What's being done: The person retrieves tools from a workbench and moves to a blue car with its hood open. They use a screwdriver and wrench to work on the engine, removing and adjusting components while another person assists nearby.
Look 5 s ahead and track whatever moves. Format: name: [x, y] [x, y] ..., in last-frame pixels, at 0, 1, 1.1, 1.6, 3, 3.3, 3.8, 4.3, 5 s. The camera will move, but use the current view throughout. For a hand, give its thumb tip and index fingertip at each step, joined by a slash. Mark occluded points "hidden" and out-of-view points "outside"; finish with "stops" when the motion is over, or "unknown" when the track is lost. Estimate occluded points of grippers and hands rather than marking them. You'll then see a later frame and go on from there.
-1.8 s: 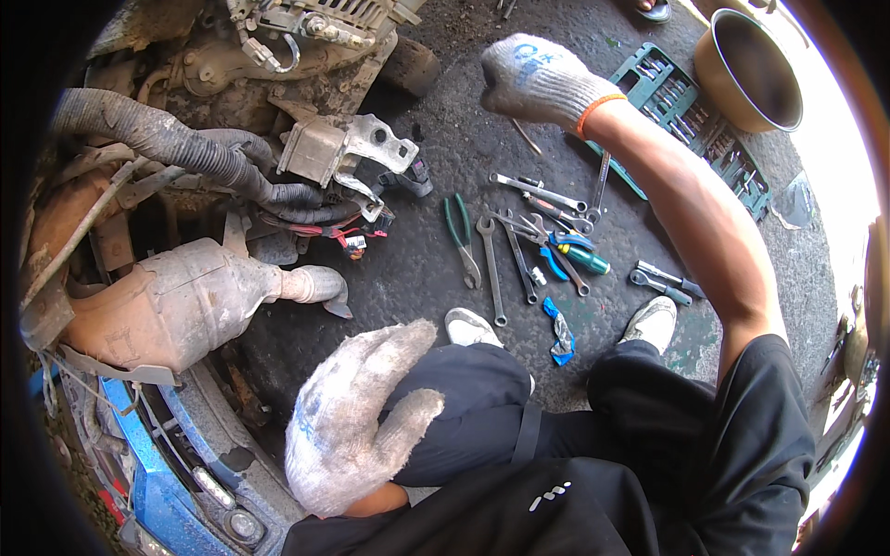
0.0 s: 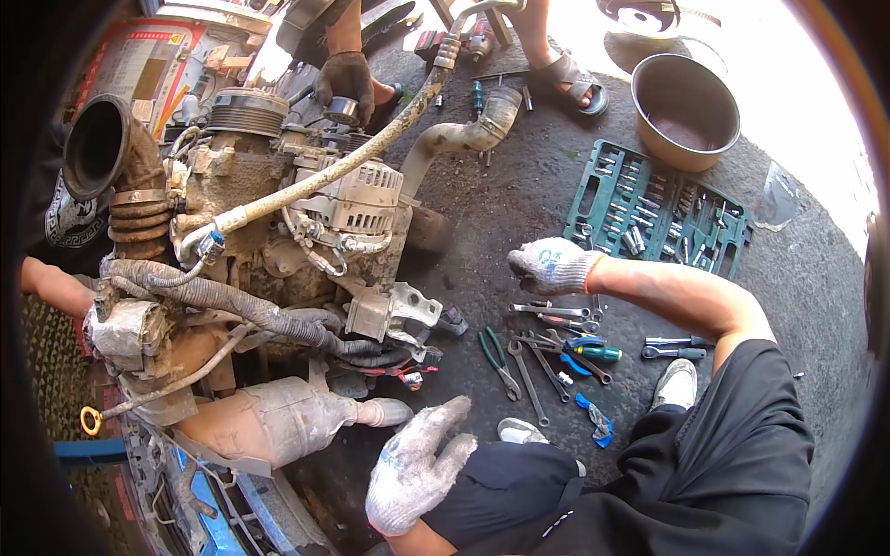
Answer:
long tarnished combination wrench: [524, 288] [524, 288] [524, 288] [553, 297] [532, 407] [533, 357] [533, 290] [538, 275] [540, 261]
left hand: [470, 442]/[461, 408] [474, 442]/[463, 409] [454, 440]/[444, 411] [446, 475]/[436, 450] [338, 346]/[326, 352] [341, 344]/[334, 355] [338, 350]/[313, 366] [333, 355]/[314, 390] [335, 348]/[306, 389]
right hand: [526, 285]/[524, 271] [556, 301]/[558, 289] [557, 301]/[559, 290] [558, 302]/[559, 291] [584, 402]/[588, 396] [596, 362]/[603, 356] [544, 324]/[539, 306] [542, 304]/[542, 304] [546, 297]/[542, 302]

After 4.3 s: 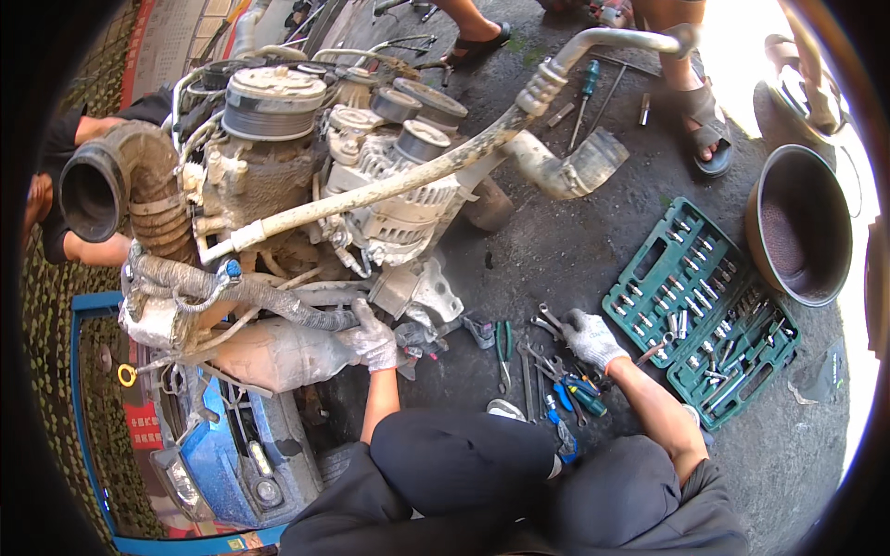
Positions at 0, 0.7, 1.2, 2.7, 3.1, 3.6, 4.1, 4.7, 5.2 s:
left hand: [356, 299]/[331, 322] [357, 299]/[322, 326] [353, 298]/[317, 329] [347, 311]/[326, 311] [348, 304]/[320, 334] [358, 299]/[327, 326] [361, 294]/[327, 322] [344, 313]/[326, 299] [356, 301]/[338, 295]

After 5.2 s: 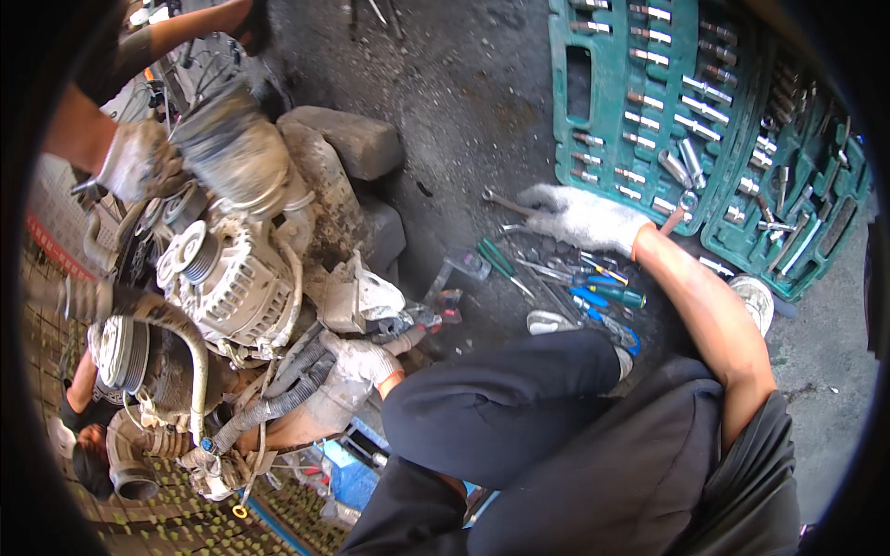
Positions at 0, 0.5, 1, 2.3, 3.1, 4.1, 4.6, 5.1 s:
green and yellow handled screwdriver: [592, 288] [592, 288] [592, 288] [592, 288] [592, 288] [579, 287] [572, 287] [419, 213]
long tarnished combination wrench: [528, 211] [526, 215] [529, 213] [529, 215] [536, 217] [516, 181] stops
left hand: [341, 320]/[332, 319] [339, 335]/[329, 336] [350, 340]/[334, 333] [337, 334]/[327, 333] [340, 321]/[339, 327] [348, 305]/[328, 317] [366, 305]/[333, 324] [354, 299]/[324, 328]
right hand: [530, 223]/[526, 202] [533, 224]/[528, 204] [531, 223]/[529, 205] [530, 229]/[534, 214] [527, 238]/[544, 228] [603, 283]/[608, 265] [618, 307]/[602, 264] [483, 241]/[485, 208]

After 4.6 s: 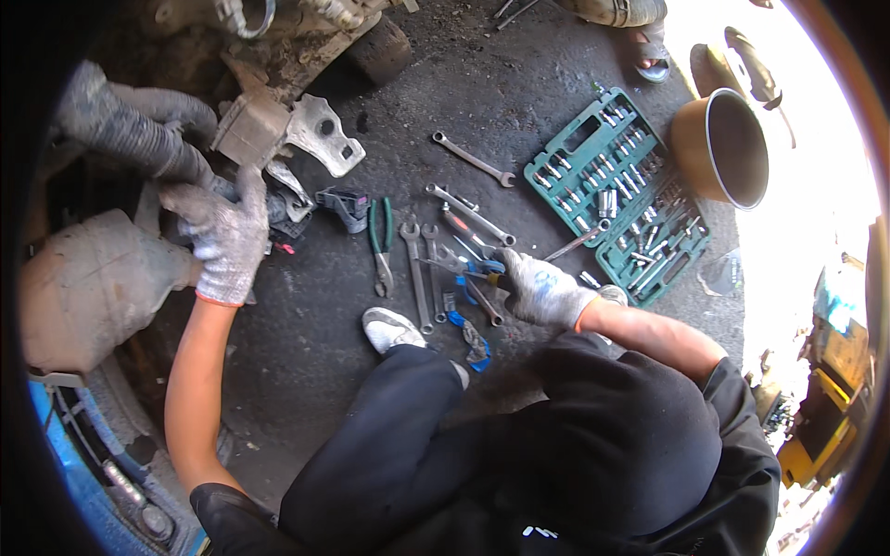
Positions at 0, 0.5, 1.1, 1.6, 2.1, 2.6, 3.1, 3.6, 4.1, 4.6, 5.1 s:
green and yellow handled screwdriver: [473, 268] [472, 105] [413, 79] [411, 138] [363, 62] [364, 64] [411, 73] [379, 102] [343, 76] [337, 85] [402, 48]
left hand: [241, 171]/[176, 169] [270, 135]/[189, 145] [272, 184]/[219, 161] unknown
right hand: [510, 297]/[500, 260] [514, 157]/[518, 142] [389, 118]/[402, 101] [410, 186]/[421, 143] [377, 92]/[375, 80] [375, 100]/[381, 79] [421, 107]/[419, 91] [392, 136]/[392, 114] [348, 109]/[352, 85] [339, 120]/[339, 98] [409, 95]/[407, 84]

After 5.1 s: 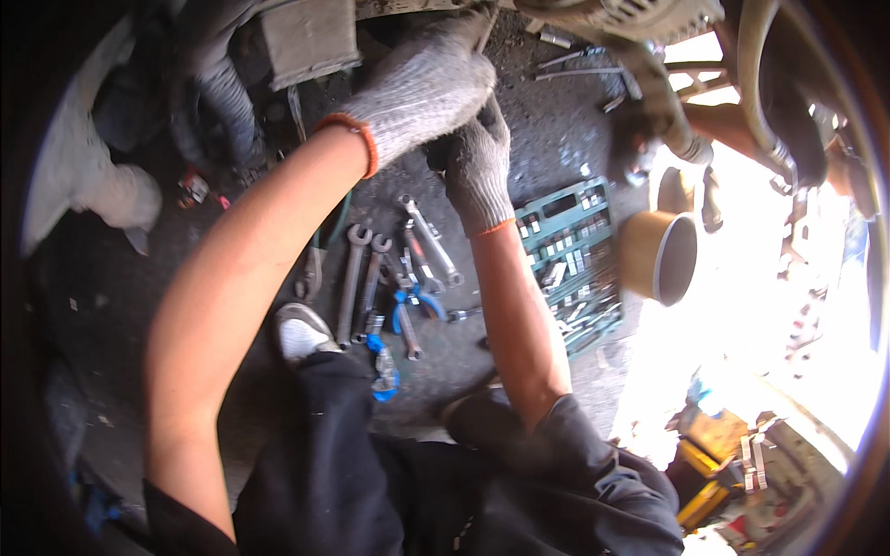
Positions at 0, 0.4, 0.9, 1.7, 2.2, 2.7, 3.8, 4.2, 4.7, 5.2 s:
green and yellow handled screwdriver: [483, 49] [505, 25] hidden hidden hidden hidden hidden hidden hidden [505, 188]
left hand: [477, 70]/[476, 46] [488, 100]/[482, 95] [510, 82]/[525, 81] [527, 54]/[541, 61] [505, 55]/[520, 67] [501, 53]/[528, 82] [525, 45]/[543, 71] [517, 48]/[542, 79] [550, 79]/[572, 107] [486, 67]/[477, 72]
right hand: [455, 96]/[450, 82] [473, 110]/[483, 87] [465, 151]/[476, 114] [480, 164]/[494, 118] [475, 118]/[509, 54] [524, 111]/[546, 29] [573, 103]/[635, 99] [521, 118]/[544, 63] [526, 126]/[552, 66] [493, 229]/[500, 215]

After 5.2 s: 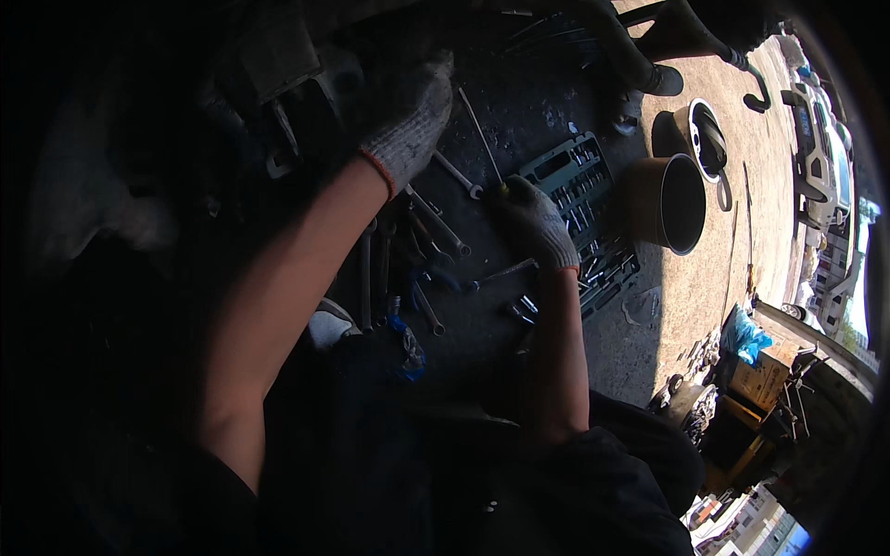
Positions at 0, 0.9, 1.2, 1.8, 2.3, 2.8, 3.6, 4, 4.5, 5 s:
green and yellow handled screwdriver: [491, 157] [462, 209] [462, 209] [462, 209] [462, 209] [462, 209] [462, 209] [462, 209] hidden hidden
left hand: [444, 50]/[442, 57] outside outside outside outside outside outside [369, 11]/outside [375, 4]/outside [369, 18]/outside
right hand: [489, 198]/[496, 184] [445, 214]/[447, 206] [457, 211]/[459, 204] [460, 212]/[457, 207] [463, 216]/[459, 209] [468, 209]/[464, 200] outside outside outside outside

